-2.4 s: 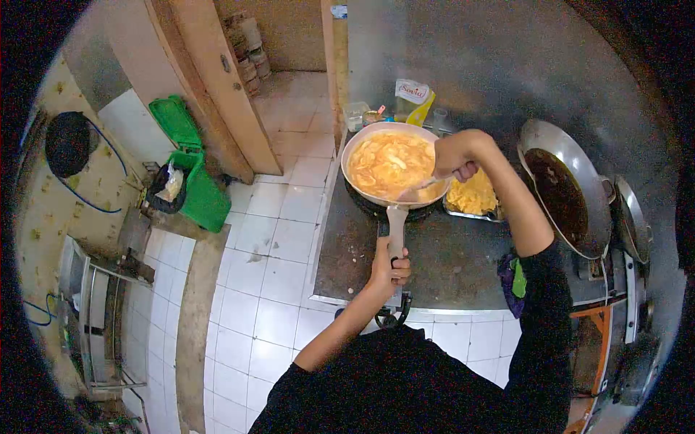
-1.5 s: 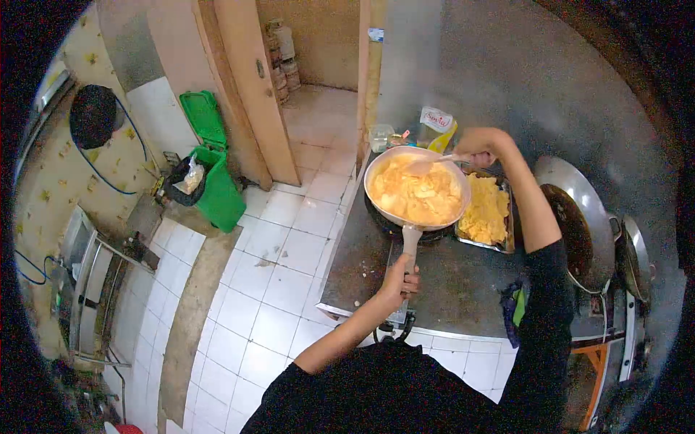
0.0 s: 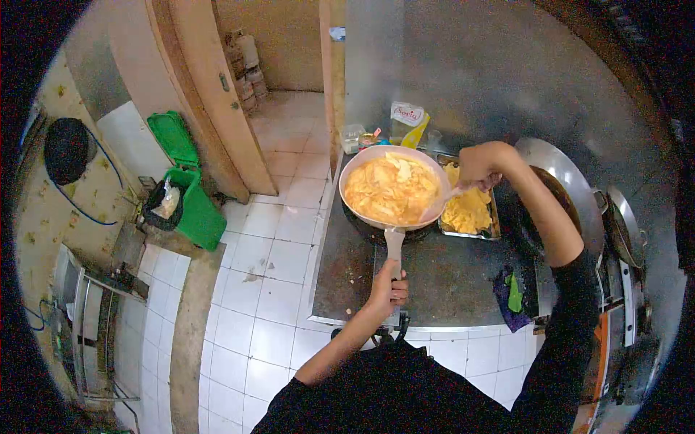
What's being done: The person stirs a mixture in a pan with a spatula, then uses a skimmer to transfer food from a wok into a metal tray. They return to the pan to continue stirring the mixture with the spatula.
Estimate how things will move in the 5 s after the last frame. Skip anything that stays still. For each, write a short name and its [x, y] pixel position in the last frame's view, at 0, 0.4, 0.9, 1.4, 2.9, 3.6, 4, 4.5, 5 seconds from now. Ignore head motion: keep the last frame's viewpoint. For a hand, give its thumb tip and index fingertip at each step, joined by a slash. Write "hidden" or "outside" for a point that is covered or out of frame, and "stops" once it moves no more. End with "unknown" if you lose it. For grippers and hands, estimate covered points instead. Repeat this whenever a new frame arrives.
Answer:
pink spatula: [447, 197] [424, 186] [406, 158] hidden [418, 201] [440, 162] [427, 160] [378, 162] [425, 178]
right hand: [469, 188]/[481, 188] [437, 188]/[448, 190] [430, 152]/[446, 155] [430, 200]/[430, 198] [438, 200]/[443, 197] [442, 166]/[452, 175] [438, 157]/[441, 165] [397, 139]/[405, 138] [454, 159]/[453, 164]

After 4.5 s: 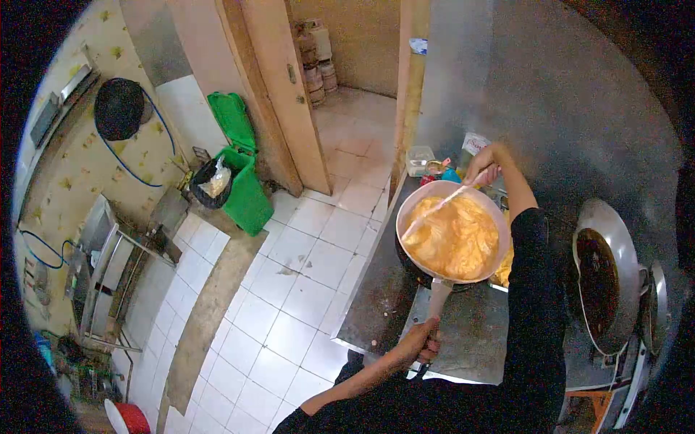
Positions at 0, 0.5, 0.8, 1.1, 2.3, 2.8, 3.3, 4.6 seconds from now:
pale pink frying pan with long handle: [452, 232] [455, 238] [453, 240] [450, 242] [450, 245] [451, 247] [446, 245] [453, 246]
pink spatula: [443, 203] [491, 244] [469, 271] [457, 244] [490, 235] [483, 248] [446, 254] [448, 238]
right hand: [468, 183]/[477, 184] [526, 233]/[522, 235] [490, 281]/[494, 280] [473, 256]/[476, 251] [504, 237]/[513, 240] [511, 251]/[525, 252] [463, 258]/[467, 261] [464, 252]/[469, 261]

